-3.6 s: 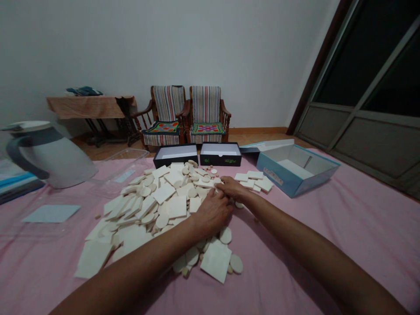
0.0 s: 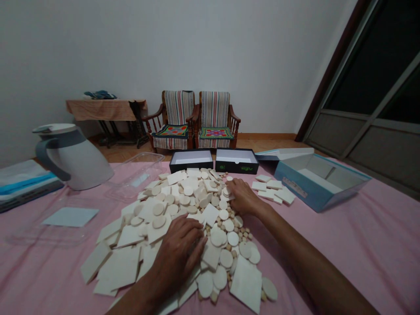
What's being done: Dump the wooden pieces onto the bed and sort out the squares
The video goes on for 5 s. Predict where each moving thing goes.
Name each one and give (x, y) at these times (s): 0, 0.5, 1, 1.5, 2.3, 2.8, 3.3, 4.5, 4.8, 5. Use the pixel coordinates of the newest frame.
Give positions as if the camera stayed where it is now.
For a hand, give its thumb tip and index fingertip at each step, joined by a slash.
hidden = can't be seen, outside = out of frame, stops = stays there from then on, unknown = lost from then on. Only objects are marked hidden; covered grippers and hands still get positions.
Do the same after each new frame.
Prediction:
left hand: (201, 239)/(205, 240) (201, 238)/(205, 239) (186, 224)/(188, 225) stops
right hand: (234, 199)/(225, 187) (253, 185)/(251, 174) (213, 194)/(203, 179) (246, 184)/(244, 171) (209, 225)/(210, 208) (240, 199)/(232, 188) (233, 232)/(224, 219) (252, 211)/(248, 208) (238, 229)/(232, 223) (241, 221)/(236, 216)

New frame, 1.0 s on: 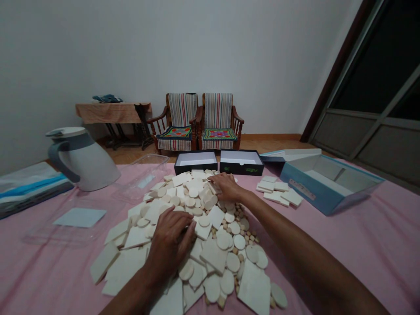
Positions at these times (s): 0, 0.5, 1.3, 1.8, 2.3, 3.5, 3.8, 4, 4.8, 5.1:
wooden square tile: (254, 288) (254, 288) (254, 288) (254, 288) (254, 288) (254, 288) (254, 288) (254, 288) (258, 243) (275, 200)
right hand: (218, 196)/(208, 181) (251, 186)/(249, 172) (215, 228)/(215, 210) (246, 201)/(238, 190) (240, 235)/(231, 221) (259, 213)/(254, 210) (245, 232)/(238, 226) (248, 224)/(242, 218) (264, 252)/(258, 235) (272, 214)/(272, 204)

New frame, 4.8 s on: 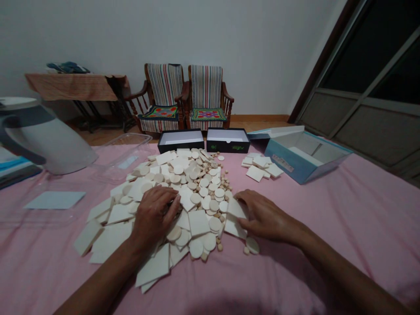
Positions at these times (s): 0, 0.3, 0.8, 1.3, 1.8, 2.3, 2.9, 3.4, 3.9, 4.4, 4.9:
wooden square tile: (237, 209) (255, 172) (254, 173) (254, 173) (254, 173) (254, 173) hidden hidden hidden hidden hidden
wooden square tile: (235, 227) (235, 227) (241, 214) (257, 182) stops
wooden square tile: (199, 222) (199, 222) (199, 222) (199, 222) (199, 222) (199, 222) (199, 222) (199, 222) (198, 222) (256, 167) (257, 173)
left hand: (178, 199)/(179, 199) (178, 200)/(179, 200) (178, 200)/(179, 200) (178, 200)/(179, 200) (178, 199)/(179, 199) (178, 200)/(179, 200) (178, 200)/(179, 200) (177, 200)/(178, 200) (177, 200)/(179, 200) (178, 200)/(179, 200) (169, 193)/(169, 194)
right hand: (242, 216)/(238, 203) (252, 185)/(253, 176) (244, 222)/(240, 208) (267, 203)/(267, 200) (232, 189)/(226, 185) (250, 254)/(242, 212) (240, 192)/(235, 186) (243, 202)/(237, 200) (200, 238)/(195, 217) (250, 173)/(251, 161) (197, 236)/(198, 223)

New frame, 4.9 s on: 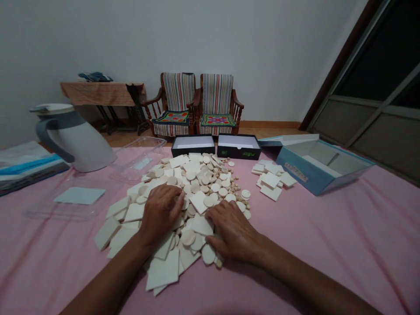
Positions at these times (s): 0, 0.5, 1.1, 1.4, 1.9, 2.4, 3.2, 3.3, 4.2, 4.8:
wooden square tile: (202, 226) (238, 188) (250, 178) stops
wooden square tile: (199, 202) (199, 202) (199, 201) (205, 193) (256, 172) hidden hidden hidden hidden hidden
left hand: (183, 195)/(183, 196) (183, 197)/(185, 198) (179, 192)/(179, 194) (180, 193)/(180, 194) (183, 192)/(182, 192) (181, 184)/(179, 179) (181, 186)/(180, 182) stops
right hand: (209, 241)/(210, 227) (241, 197)/(241, 183) (200, 213)/(204, 198) (204, 199)/(205, 185) (254, 173)/(251, 174) (257, 200)/(251, 187) (225, 181)/(218, 178) (230, 165)/(224, 163) (215, 160)/(218, 164) (271, 152)/(268, 149)

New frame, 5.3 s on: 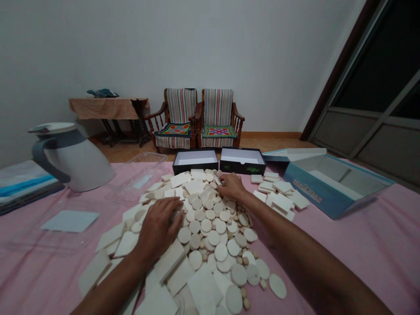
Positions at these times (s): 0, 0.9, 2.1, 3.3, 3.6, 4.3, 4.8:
wooden square tile: hidden hidden hidden hidden (220, 177) (237, 170) hidden
left hand: (182, 212)/(183, 207) (182, 211)/(183, 206) (183, 212)/(184, 207) (184, 216)/(187, 214) (184, 218)/(189, 216) (185, 218)/(189, 216) (194, 216)/(197, 210)
right hand: (222, 186)/(220, 184) (232, 177)/(227, 174) (233, 180)/(229, 176) (279, 178)/(275, 176) (219, 180)/(214, 176) (239, 176)/(240, 168) (259, 203)/(254, 187)

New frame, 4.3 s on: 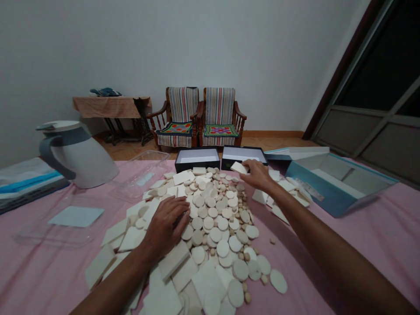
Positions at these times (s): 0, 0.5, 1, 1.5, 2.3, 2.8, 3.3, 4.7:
left hand: (187, 214)/(191, 212) (196, 212)/(199, 206) unknown
right hand: (241, 174)/(242, 166) (261, 201)/(255, 185) (249, 231)/(244, 206) (247, 225)/(244, 205) (239, 221)/(236, 210) (212, 216)/(206, 198) (217, 206)/(206, 198) (235, 217)/(232, 213)

